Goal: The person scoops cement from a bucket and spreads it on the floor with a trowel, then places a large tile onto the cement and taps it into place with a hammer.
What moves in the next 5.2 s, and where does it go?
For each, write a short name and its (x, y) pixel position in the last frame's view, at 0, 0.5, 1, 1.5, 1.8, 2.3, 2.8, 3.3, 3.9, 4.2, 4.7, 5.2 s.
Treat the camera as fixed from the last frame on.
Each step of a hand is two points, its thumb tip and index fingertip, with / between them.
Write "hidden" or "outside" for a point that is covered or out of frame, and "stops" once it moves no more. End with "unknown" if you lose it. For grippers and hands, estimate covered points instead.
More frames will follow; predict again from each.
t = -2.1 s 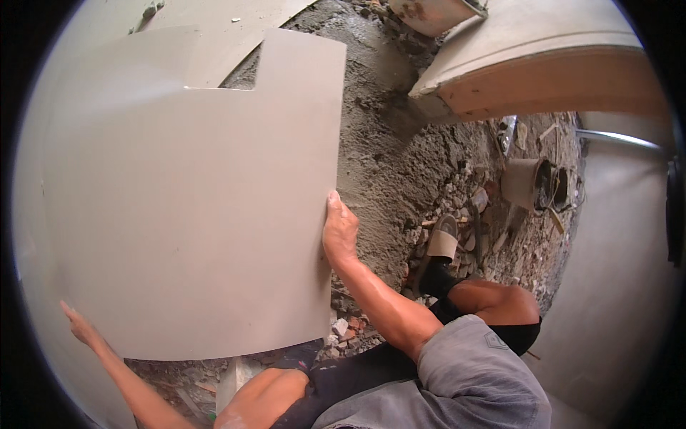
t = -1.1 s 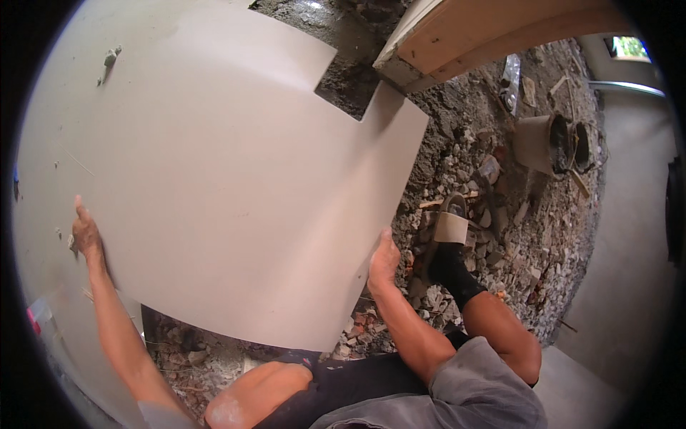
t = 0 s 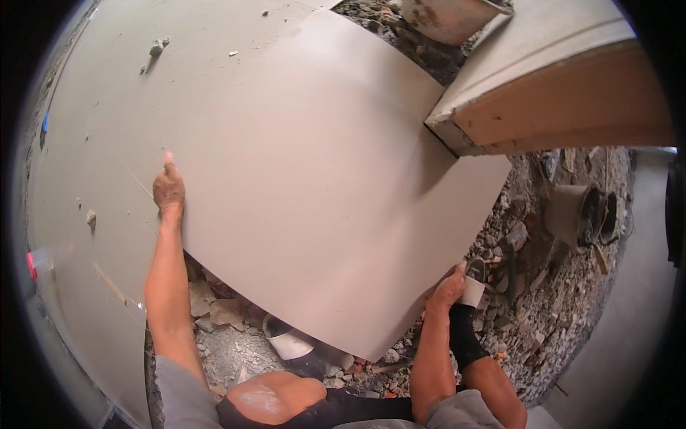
large beige notched tile: (327, 188) (327, 188) (322, 188) (335, 189) (344, 194) (315, 209) (313, 212) (318, 203) (320, 180) (325, 178) (319, 177) (332, 235)
left hand: (167, 155)/(174, 184) (179, 153)/(184, 182) (194, 159)/(186, 171) (172, 176)/(172, 180) (179, 233)/(188, 236) (181, 223)/(192, 220) (177, 219)/(188, 220) (189, 217)/(194, 224) (183, 214)/(184, 223) (217, 190)/(191, 176) (222, 181)/(195, 165) (215, 192)/(185, 170)
right hand: (463, 263)/(451, 259) (467, 263)/(451, 261) (466, 255)/(457, 253) (471, 247)/(462, 251) (474, 241)/(465, 247) (478, 239)/(472, 246) (479, 241)/(477, 248) (473, 240)/(468, 247) (466, 240)/(460, 248) (456, 248)/(450, 260) (459, 246)/(456, 254) (455, 255)/(460, 264)

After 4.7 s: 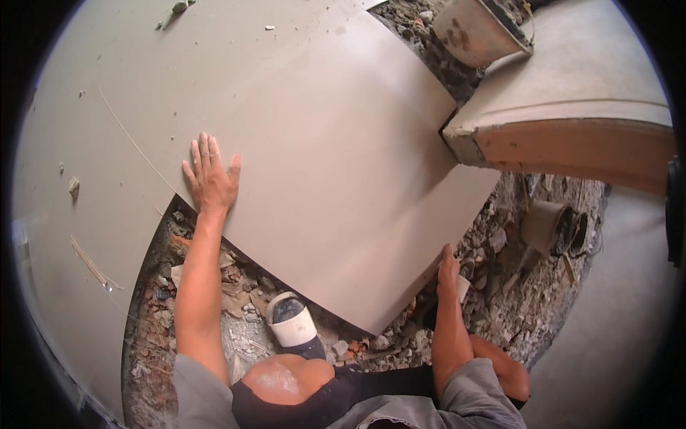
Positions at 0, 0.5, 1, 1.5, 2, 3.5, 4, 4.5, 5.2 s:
left hand: (236, 158)/(207, 137) (226, 168)/(195, 141) unknown
right hand: (448, 244)/(442, 251) (446, 251)/(447, 261) (388, 352)/(387, 344) (392, 347)/(393, 336) (489, 292)/(492, 288) outside outside outside (387, 42)/(407, 30)

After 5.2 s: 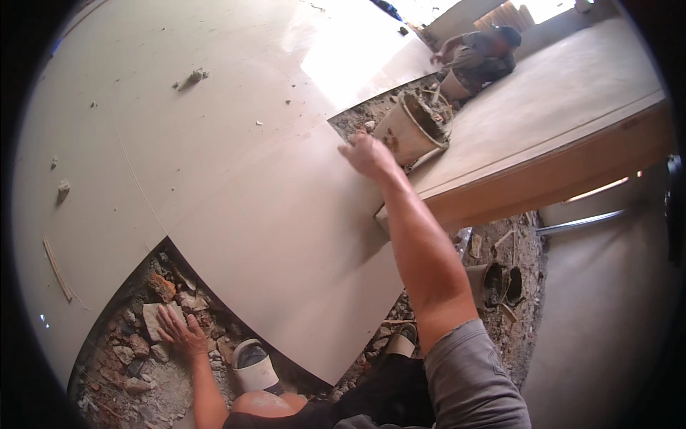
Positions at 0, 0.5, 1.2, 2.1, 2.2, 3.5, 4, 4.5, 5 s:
rubber mallet with wooden handle: (406, 32) (406, 32) (406, 32) (218, 181) (264, 205) (317, 238) (326, 232) (366, 256) (352, 283)
left hand: (186, 316)/(164, 306) (185, 316)/(164, 307) (177, 303)/(156, 294) (199, 177)/(182, 156) (232, 202)/(216, 178) (307, 330)/(288, 294) (327, 326)/(302, 298) (333, 329)/(307, 299) (334, 331)/(305, 299)
right hand: (341, 150)/(355, 140) (326, 233)/(335, 223) (333, 234)/(339, 226) (304, 218)/(308, 182) (302, 222)/(298, 193) (364, 272)/(369, 269) (376, 281)/(378, 280) (392, 310)/(393, 308) (389, 318)/(391, 314)

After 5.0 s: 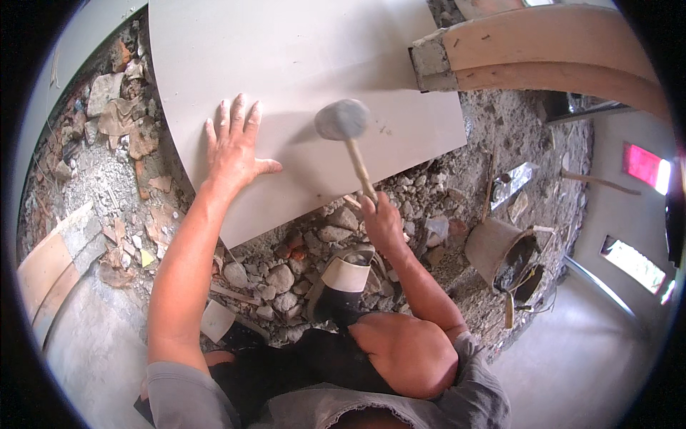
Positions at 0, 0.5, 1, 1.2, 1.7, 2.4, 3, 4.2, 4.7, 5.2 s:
rubber mallet with wooden handle: (350, 143) (359, 144) (369, 132) (400, 121) (372, 158) (389, 151) (420, 136) (379, 90) (363, 39) (382, 28)
left hand: (275, 171)/(256, 104) (274, 171)/(258, 105) (236, 157)/(214, 96) unknown
right hand: (366, 201)/(373, 199) (370, 203)/(378, 204) (366, 203)/(361, 209) (365, 200)/(359, 209) (347, 220)/(356, 216) (368, 219)/(370, 222) (366, 202)/(365, 203) (375, 137)/(379, 138) (371, 72)/(378, 77) (376, 59)/(381, 70)

